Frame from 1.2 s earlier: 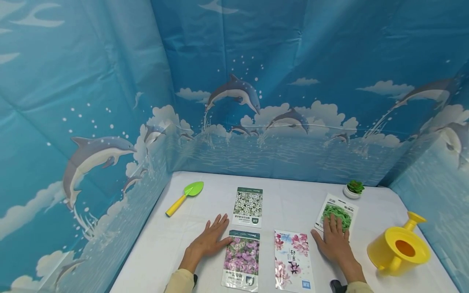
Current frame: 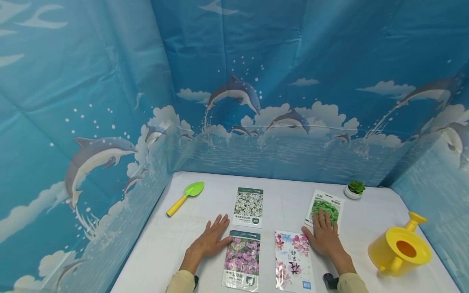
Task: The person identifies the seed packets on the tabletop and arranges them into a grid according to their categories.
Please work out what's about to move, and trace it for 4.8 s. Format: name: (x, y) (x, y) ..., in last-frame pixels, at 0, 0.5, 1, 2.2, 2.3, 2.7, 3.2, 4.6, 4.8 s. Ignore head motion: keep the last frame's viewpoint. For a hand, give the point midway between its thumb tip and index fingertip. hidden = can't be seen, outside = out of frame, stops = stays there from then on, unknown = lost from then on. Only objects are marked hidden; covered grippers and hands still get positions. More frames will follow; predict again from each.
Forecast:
green lettuce seed packet: (325, 212) (319, 210) (315, 209) (302, 207) (301, 207) (296, 208) (292, 209) hidden (282, 208)
right hand: (316, 220) (311, 219) (307, 219) (296, 219) unknown

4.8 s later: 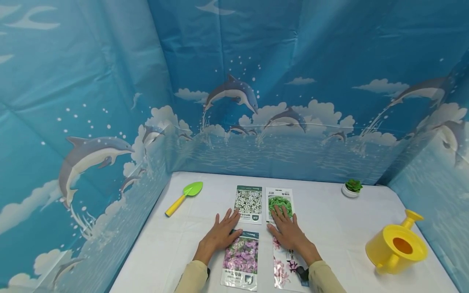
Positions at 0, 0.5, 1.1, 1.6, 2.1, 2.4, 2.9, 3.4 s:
pink blossom seed packet: (291, 260) (291, 260) (291, 260) (290, 260) (285, 258) stops
right hand: (277, 218) (278, 218) (286, 252) (286, 257) (281, 255) stops

